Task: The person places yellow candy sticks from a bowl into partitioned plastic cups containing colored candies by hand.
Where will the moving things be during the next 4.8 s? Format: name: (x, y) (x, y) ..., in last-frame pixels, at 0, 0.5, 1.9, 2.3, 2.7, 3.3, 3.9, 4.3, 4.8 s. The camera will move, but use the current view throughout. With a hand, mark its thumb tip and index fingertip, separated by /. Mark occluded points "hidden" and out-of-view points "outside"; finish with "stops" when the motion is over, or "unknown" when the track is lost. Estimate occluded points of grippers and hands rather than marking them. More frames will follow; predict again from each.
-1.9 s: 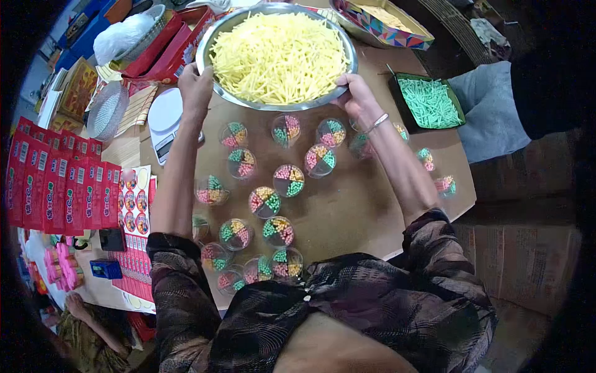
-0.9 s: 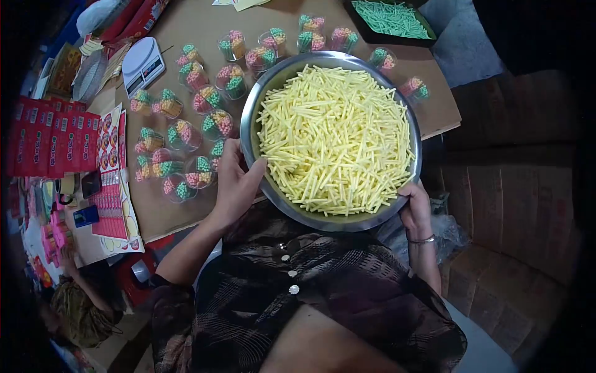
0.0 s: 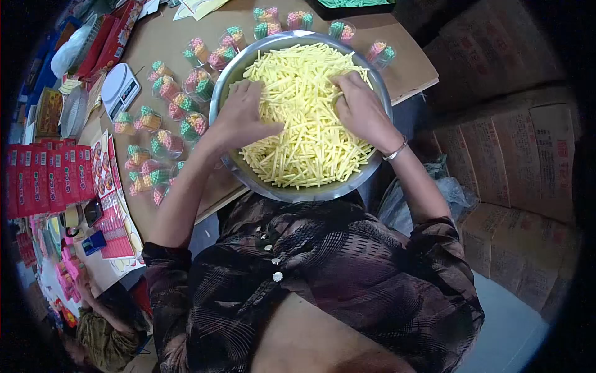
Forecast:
bunch of yellow candy sticks: hidden hidden (299, 81) (322, 61) (302, 63) (318, 58) (309, 62) (288, 60) (288, 63)
left hand: (266, 124)/(256, 94) (263, 135)/(257, 96) (313, 100)/(265, 42) (295, 84)/(282, 55) (286, 54)/(294, 56) (302, 58)/(301, 57) (286, 43)/(293, 57) (266, 44)/(277, 60) (264, 58)/(270, 59)
right hand: (346, 97)/(337, 80) (322, 104)/(311, 80) (288, 89)/(292, 89) (305, 54)/(306, 61) (296, 53)/(296, 57) (310, 46)/(309, 56) (308, 48)/(310, 54) (300, 44)/(291, 47) (276, 48)/(280, 57)

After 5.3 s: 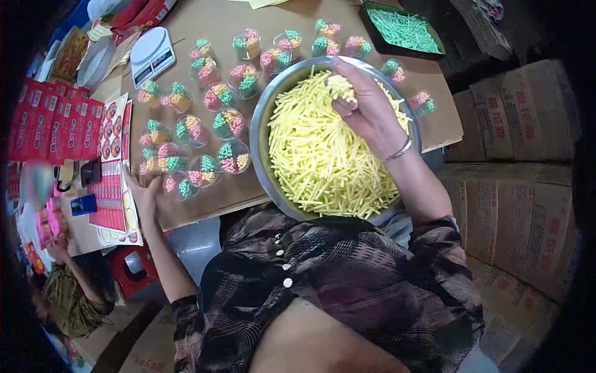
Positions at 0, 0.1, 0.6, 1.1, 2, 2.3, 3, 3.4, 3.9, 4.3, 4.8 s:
partitioned plastic candy cup: (149, 161) (146, 163) (174, 147) (306, 143) (311, 146) (311, 150) (321, 137) (323, 134) (326, 137) (316, 136) (316, 135)
bunch of yellow candy sticks: (341, 89) (340, 91) (326, 112) (300, 113) (312, 107) (310, 117) (323, 121) (320, 119) (322, 121) (309, 120) (307, 120)
left hand: (155, 177)/(128, 163) (158, 170)/(132, 159) (197, 160)/(161, 131) (310, 172)/(296, 117) (309, 176)/(310, 128) (311, 179)/(315, 139) (319, 163)/(324, 113) (320, 154)/(328, 109) (317, 155)/(324, 112) (317, 155)/(316, 108) (319, 149)/(316, 102)
right hand: (338, 67)/(331, 62) (334, 70)/(327, 69) (311, 88)/(317, 101) (275, 104)/(292, 104) (287, 116)/(309, 111) (288, 122)/(305, 113) (341, 90)/(335, 73) (344, 88)/(342, 76) (332, 106)/(323, 92) (332, 123)/(326, 91) (322, 147)/(315, 109)

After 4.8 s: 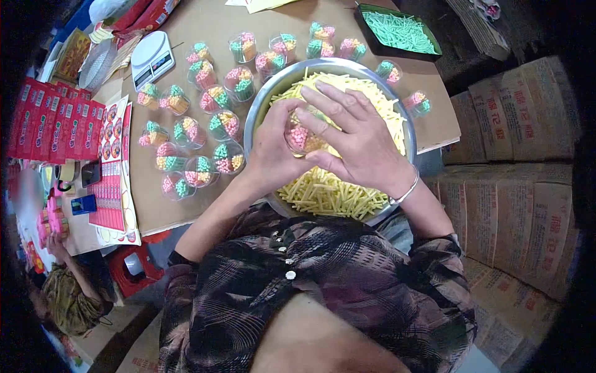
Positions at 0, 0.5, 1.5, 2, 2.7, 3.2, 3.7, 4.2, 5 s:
partitioned plastic candy cup: (305, 133) (301, 137) (312, 137) (297, 129) (128, 120) stops
left hand: (310, 149)/(306, 101) (307, 154)/(304, 105) (307, 154)/(307, 110) (305, 150)/(294, 102) (138, 124)/(121, 120) (278, 173)/(265, 153) (321, 177)/(296, 147) (316, 177)/(303, 154) (340, 152)/(331, 119)
right hand: (311, 145)/(303, 108) (338, 124)/(334, 108) (324, 119)/(310, 104) (282, 141)/(268, 103) (356, 109)/(351, 94) (378, 111)/(378, 101) (354, 142)/(357, 125) (347, 140)/(351, 117) (343, 122)/(340, 125)

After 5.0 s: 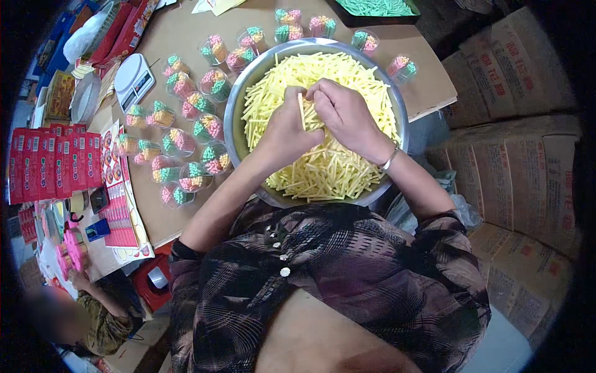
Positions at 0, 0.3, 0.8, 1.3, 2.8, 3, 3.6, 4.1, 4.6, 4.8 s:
partitioned plastic candy cup: (147, 152) (147, 152) (147, 152) (147, 152) (147, 152) (147, 152) (147, 152) (143, 150) (190, 127) (265, 121)
bunch of yellow candy sticks: (308, 114) (313, 104) (328, 90) (314, 98) (288, 92) (295, 98) (293, 98) (291, 98) (284, 98) (261, 101)
left hand: (320, 132)/(305, 100) (325, 122)/(292, 72) (331, 121)/(319, 85) (299, 95)/(301, 91) (264, 81)/(265, 90) (271, 84)/(275, 94) (248, 92)/(261, 97) (151, 159)/(136, 146) (205, 144)/(169, 113) (270, 143)/(245, 100)
right hand: (312, 100)/(312, 104) (304, 107)/(308, 108) (314, 82)/(317, 82) (305, 90)/(307, 90) (307, 85)/(300, 70) (295, 94)/(289, 84) (253, 112)/(258, 112) (288, 78)/(286, 83) (266, 70)/(269, 89) (247, 77)/(259, 88)

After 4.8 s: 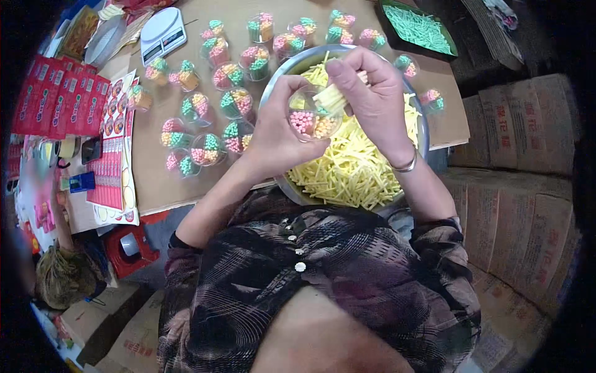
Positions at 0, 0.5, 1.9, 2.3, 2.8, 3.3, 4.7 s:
partitioned plastic candy cup: (314, 114) (325, 126) (310, 111) (302, 111) (297, 108) (297, 108) (310, 149)
few yellow candy sticks: hidden hidden hidden (367, 117) (374, 130) (373, 130) (338, 140)
left hand: (317, 137)/(306, 88) (326, 154)/(322, 90) (305, 132)/(317, 90) (305, 128)/(316, 77) (368, 146)/(363, 123) (343, 133)/(342, 106) (300, 180)/(323, 133)
right hand: (332, 67)/(335, 82) (306, 85)/(326, 87) (376, 116)/(383, 116) (368, 123)/(378, 128) (373, 129)/(374, 139) (376, 129)/(377, 125) (346, 143)/(341, 135)

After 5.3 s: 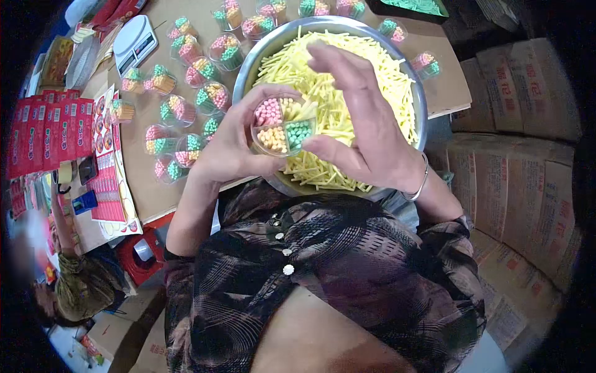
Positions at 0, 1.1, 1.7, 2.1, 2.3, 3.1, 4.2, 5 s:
partitioned plastic candy cup: (283, 124) (129, 144) stops
bunch of yellow candy sticks: hidden hidden hidden (349, 137) (350, 138) (340, 103) (343, 95) (323, 111)
left hand: (283, 167)/(299, 97) (181, 136)/(161, 121) (351, 156)/(337, 119) (343, 154)/(329, 123) (341, 156)/(331, 130) (340, 121)/(344, 104) (353, 120)/(344, 67) (339, 99)/(344, 75)
right hand: (302, 140)/(285, 89) (378, 78)/(371, 71) (385, 127)/(389, 128) (368, 125)/(368, 126) (366, 122)/(363, 124) (357, 91)/(346, 89) (377, 80)/(357, 73) (351, 110)/(349, 99)

